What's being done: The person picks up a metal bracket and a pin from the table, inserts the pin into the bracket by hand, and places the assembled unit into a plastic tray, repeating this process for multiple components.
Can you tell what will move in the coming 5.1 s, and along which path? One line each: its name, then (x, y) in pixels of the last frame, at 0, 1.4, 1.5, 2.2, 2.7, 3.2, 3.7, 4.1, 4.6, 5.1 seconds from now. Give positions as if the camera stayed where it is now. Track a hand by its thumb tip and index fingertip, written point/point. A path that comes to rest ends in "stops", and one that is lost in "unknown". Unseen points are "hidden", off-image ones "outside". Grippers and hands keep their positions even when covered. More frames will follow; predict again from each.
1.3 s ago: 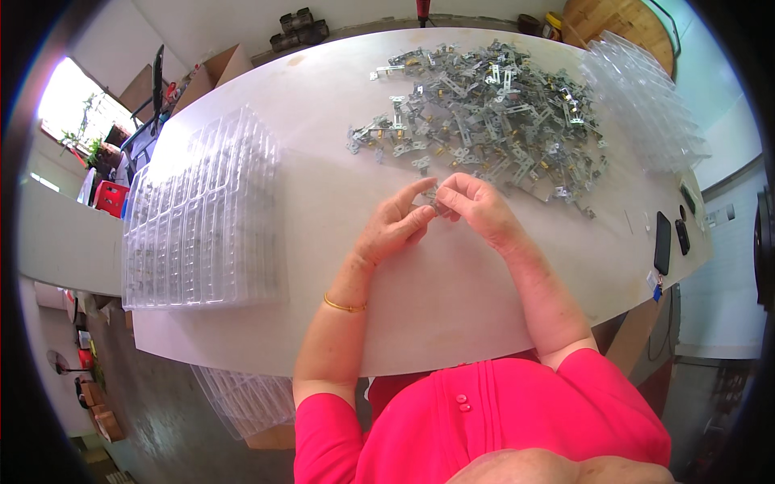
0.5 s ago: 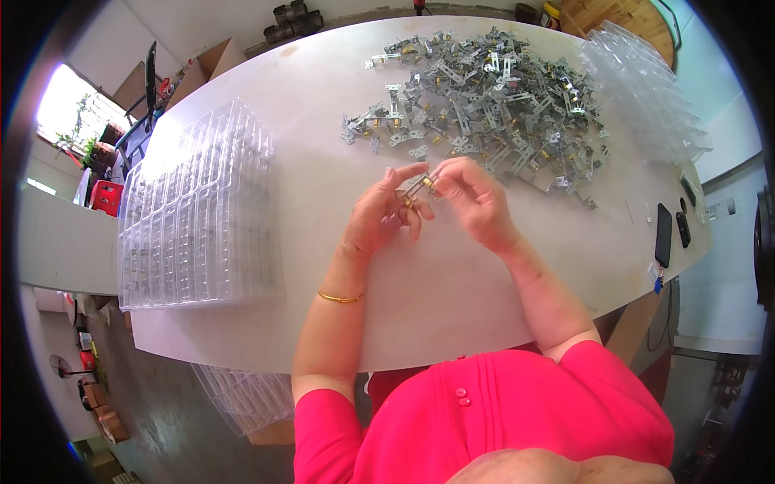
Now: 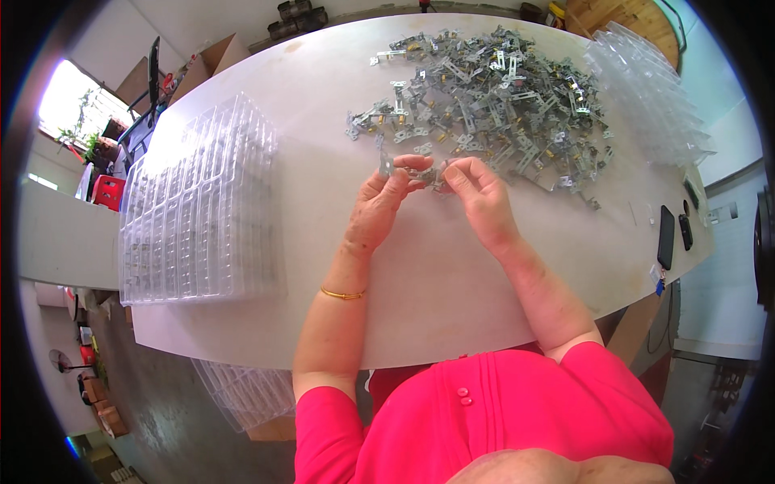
thin metal pin: (443, 166) (407, 166) (406, 170) (418, 159) (419, 163) (417, 167) (419, 168) (420, 170) (439, 156) (421, 168)
grey metal bracket: (411, 173) (405, 176) (405, 179) (394, 184) (396, 179) (426, 184) (438, 196) (411, 185) (431, 180) (411, 172)
left hand: (401, 171)/(421, 157) (412, 180)/(413, 194) (415, 183)/(412, 195) (392, 168)/(408, 181) (396, 172)/(408, 185) (422, 183)/(427, 196) (439, 204)/(432, 207) (417, 184)/(412, 186) (429, 193)/(438, 177) (417, 181)/(412, 154)
right hand: (449, 168)/(444, 173) (420, 174)/(423, 171) (422, 174)/(423, 173) (430, 165)/(434, 164) (431, 168)/(436, 168) (440, 173)/(433, 166) (433, 169)/(433, 175) (427, 174)/(431, 179) (445, 148)/(450, 149) (436, 170)/(434, 166)

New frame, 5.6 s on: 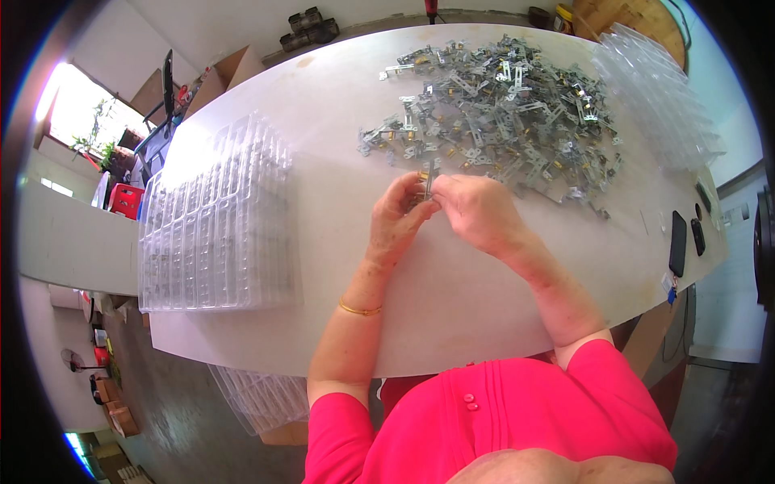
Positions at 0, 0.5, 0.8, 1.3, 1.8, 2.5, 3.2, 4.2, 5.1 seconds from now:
thin metal pin: (425, 183) (423, 182) (394, 223) (390, 240) (392, 238) (400, 230) (412, 228) (412, 231) (382, 276)
grey metal bracket: (427, 184) (388, 172) (357, 167) (360, 176) (356, 181) (234, 174) (148, 200) (174, 183) hidden
left hand: (435, 205)/(424, 174) (395, 184)/(395, 173) (358, 178)/(360, 180) (361, 188)/(357, 196) (356, 189)/(348, 195) (227, 179)/(226, 180) (148, 210)/(146, 216) (176, 191)/(171, 194) (307, 194)/(306, 176)
right hand: (441, 196)/(444, 195) (437, 187)/(443, 186) (407, 225)/(411, 223) (405, 242)/(404, 238) (405, 241)/(406, 237) (410, 233)/(412, 233) (421, 232)/(423, 231) (423, 234)/(423, 231) (400, 275)/(401, 271)

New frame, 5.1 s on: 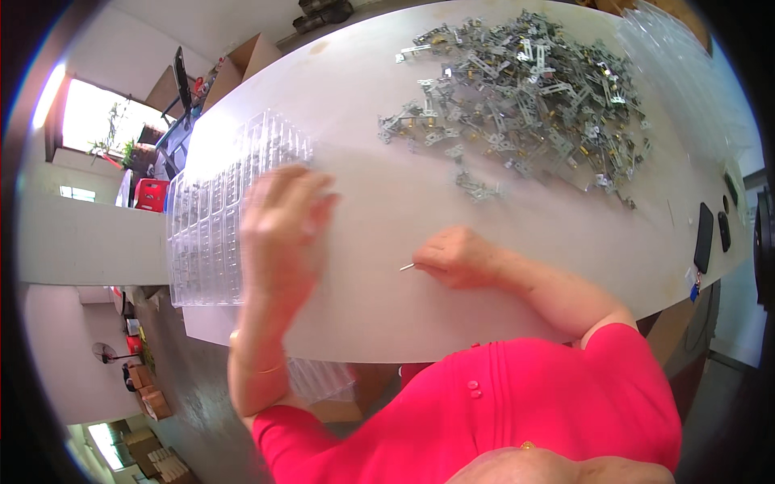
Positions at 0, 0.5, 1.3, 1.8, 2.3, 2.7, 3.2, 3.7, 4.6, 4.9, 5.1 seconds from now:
thin metal pin: (407, 266) (401, 299) (396, 297) hidden hidden hidden (467, 206) (480, 191) (470, 199) (482, 193) (481, 187)
grey metal bracket: (481, 190) (481, 190) (442, 169) (447, 163) (467, 180) (473, 189) (458, 224) (446, 218) (457, 210) (467, 218) (444, 203)
left hand: (326, 198)/(323, 180) (444, 187)/(452, 164) (437, 181)/(435, 153) (426, 185)/(416, 163) (450, 196)/(445, 179) (457, 207)/(453, 187) (435, 190)/(465, 193) (446, 198)/(462, 195) (461, 209)/(460, 197) (477, 223)/(474, 211) (435, 194)/(445, 197)
right hand: (424, 265)/(425, 261) (417, 297)/(423, 292) (414, 294)/(418, 289) (471, 171)/(474, 163) (492, 172)/(493, 168) (499, 184)/(499, 179) (485, 215)/(482, 210) (489, 201)/(492, 198) (478, 209)/(480, 204) (492, 200)/(493, 198) (488, 200)/(491, 199)

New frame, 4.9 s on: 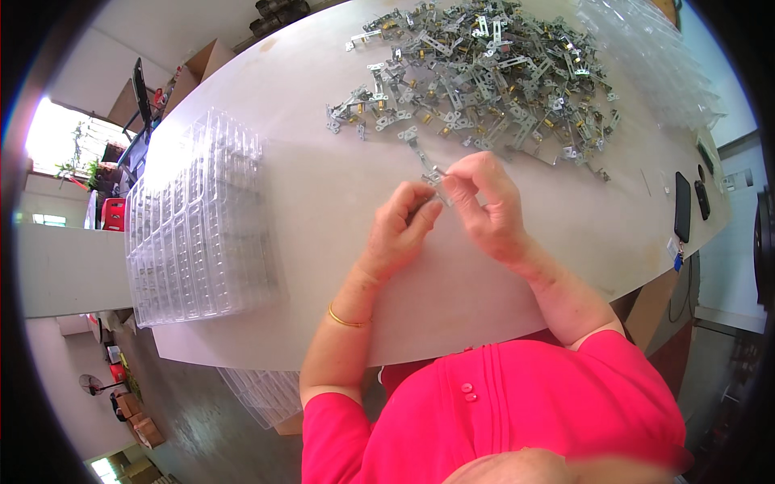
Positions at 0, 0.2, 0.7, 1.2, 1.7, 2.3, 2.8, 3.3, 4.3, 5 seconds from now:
thin metal pin: (440, 172) (438, 167) (428, 178) (428, 180) (436, 180) (428, 181) (448, 161) (424, 183) (447, 170) (430, 180)
grey metal bracket: (426, 202) (399, 186) (402, 187) (419, 188) (441, 210) (408, 206) (407, 175) (408, 191) (430, 196) (408, 189)
left hand: (437, 206)/(434, 194) (390, 179)/(401, 182) (393, 181)/(402, 182) (411, 192)/(412, 190) (437, 214)/(431, 209) (391, 183)/(420, 187) (386, 182)/(404, 162) (397, 182)/(408, 200) (429, 196)/(424, 209) (395, 182)/(405, 204)
right hand: (451, 178)/(451, 176) (447, 179)/(451, 178) (439, 188)/(445, 188) (441, 186)/(433, 183) (446, 187)/(441, 193) (441, 195)/(441, 190) (454, 170)/(445, 170) (435, 195)/(436, 193) (453, 178)/(457, 176) (440, 191)/(444, 190)

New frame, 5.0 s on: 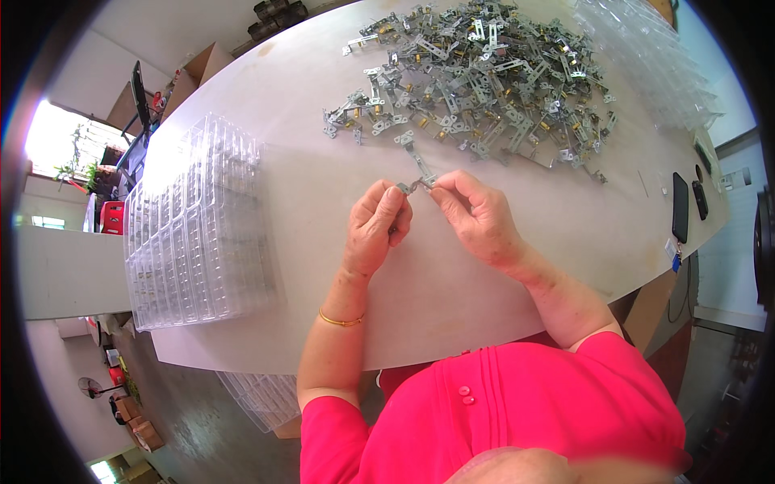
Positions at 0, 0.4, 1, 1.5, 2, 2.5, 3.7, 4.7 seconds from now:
thin metal pin: (426, 184) (418, 184) (429, 180) (438, 170) (431, 178) (434, 178) (410, 208) (423, 201)
grey metal bracket: (404, 194) (424, 201) (417, 206) (428, 198) (415, 182) (420, 185) (363, 172) (219, 177)
left hand: (391, 186)/(401, 208) (418, 201)/(413, 214) (428, 209)/(415, 208) (420, 211)/(426, 211) (419, 199)/(409, 185) (423, 201)/(413, 187) (363, 180)/(354, 191) (221, 213)/(217, 218)
right hand: (436, 195)/(440, 194) (440, 191)/(433, 189) (442, 185)/(440, 184) (448, 177)/(446, 176) (447, 184)/(444, 177) (446, 185)/(449, 182) (425, 215)/(427, 211) (434, 204)/(435, 204)

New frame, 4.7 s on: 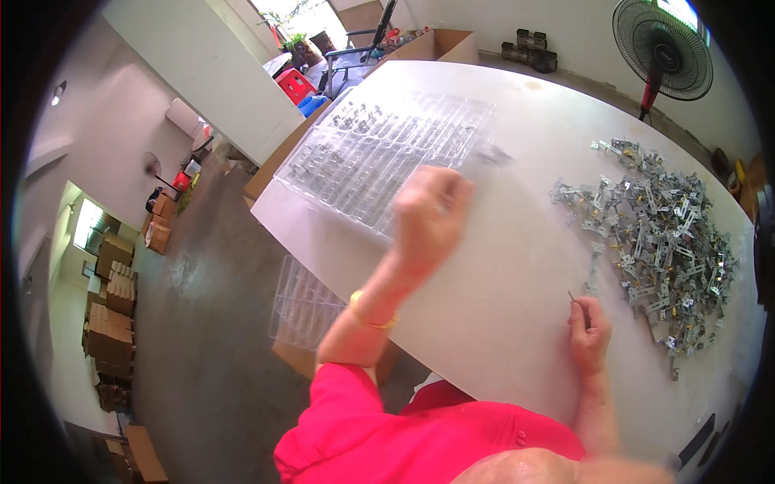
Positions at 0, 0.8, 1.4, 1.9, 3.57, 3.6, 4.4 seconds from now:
thin metal pin: (570, 296) (568, 297) (566, 298) (555, 297) (599, 284) stops
grey metal bracket: (487, 160) (334, 157) (329, 163) hidden hidden hidden hidden
left hand: (465, 182)/(458, 181) (328, 159)/(321, 169) (332, 165)/(324, 174) (484, 216)/(483, 214) (576, 286)/(577, 269) stops
right hand: (575, 304)/(575, 306) (574, 305)/(573, 307) (571, 308)/(571, 309) (562, 309)/(563, 307) (599, 296)/(595, 297) (598, 297)/(595, 297) (592, 296)/(594, 292)

